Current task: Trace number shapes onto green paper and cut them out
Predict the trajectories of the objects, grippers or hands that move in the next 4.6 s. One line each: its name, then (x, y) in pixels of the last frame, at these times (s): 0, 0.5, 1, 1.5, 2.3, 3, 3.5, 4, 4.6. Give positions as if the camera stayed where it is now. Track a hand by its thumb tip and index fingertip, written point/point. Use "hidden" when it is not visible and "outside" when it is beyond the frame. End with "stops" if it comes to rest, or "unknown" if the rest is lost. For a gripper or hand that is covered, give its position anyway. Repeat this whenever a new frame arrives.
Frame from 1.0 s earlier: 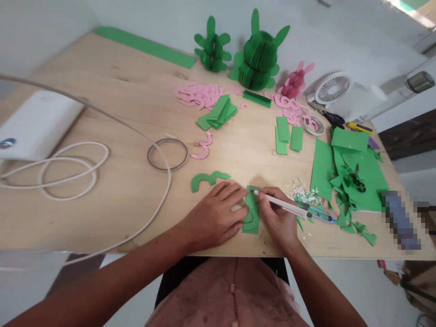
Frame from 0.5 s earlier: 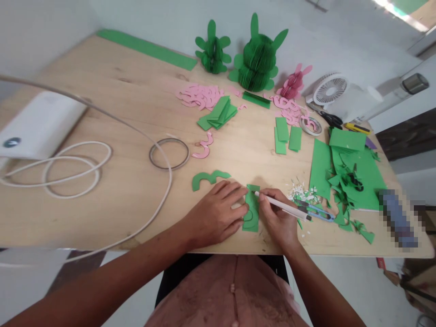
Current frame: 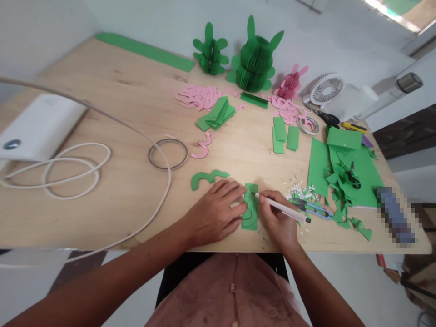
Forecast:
white pen: (282, 207) (282, 208) (281, 210) (281, 212) (282, 215) (267, 255) (266, 259) stops
right hand: (262, 198)/(259, 199) (262, 198)/(258, 199) (262, 200)/(257, 201) (263, 202)/(258, 202) (264, 204)/(259, 205) (255, 231)/(248, 220) (253, 235)/(247, 225) stops

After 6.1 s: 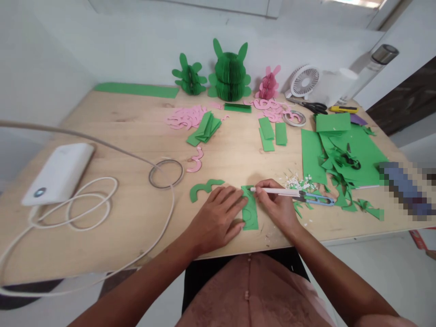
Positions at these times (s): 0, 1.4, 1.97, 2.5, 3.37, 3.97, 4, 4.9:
white pen: (277, 191) (272, 191) (272, 194) (276, 197) (279, 204) (282, 208) stops
right hand: (256, 189)/(256, 192) (251, 189)/(248, 191) (251, 190)/(249, 193) (254, 194)/(252, 195) (259, 201)/(256, 202) (262, 204)/(259, 205) stops

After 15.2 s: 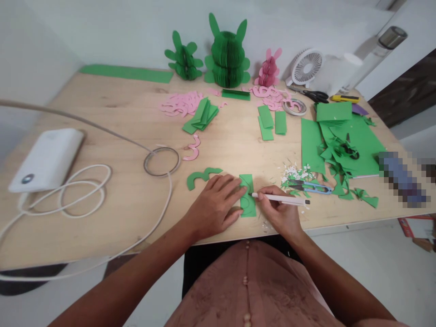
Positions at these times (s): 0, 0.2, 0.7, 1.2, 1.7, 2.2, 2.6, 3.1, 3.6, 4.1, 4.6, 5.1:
white pen: (281, 198) (280, 198) (281, 198) (282, 199) (281, 199) (283, 198) (282, 199) (283, 199) (282, 198) (284, 199) (281, 224) (269, 240)
right hand: (258, 195)/(256, 198) (258, 195)/(256, 199) (259, 195)/(257, 199) (260, 195)/(258, 200) (259, 195)/(257, 199) (260, 195)/(258, 199) (260, 195)/(258, 200) (260, 195)/(259, 200) (260, 195)/(259, 200) (263, 196)/(262, 202) (262, 215)/(253, 203) (255, 221)/(246, 210)

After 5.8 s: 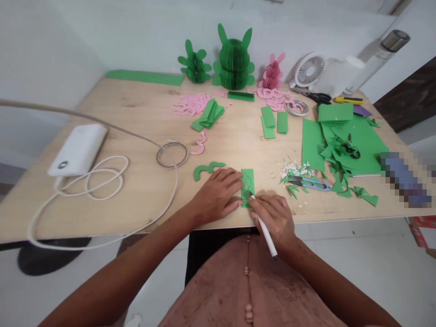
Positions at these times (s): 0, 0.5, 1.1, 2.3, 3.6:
white pen: (264, 227) (264, 227) (264, 226) (263, 225) (282, 191)
right hand: (253, 211)/(246, 202) (254, 211)/(247, 201) (254, 211)/(246, 201) (253, 211)/(245, 200) (264, 188)/(263, 191)

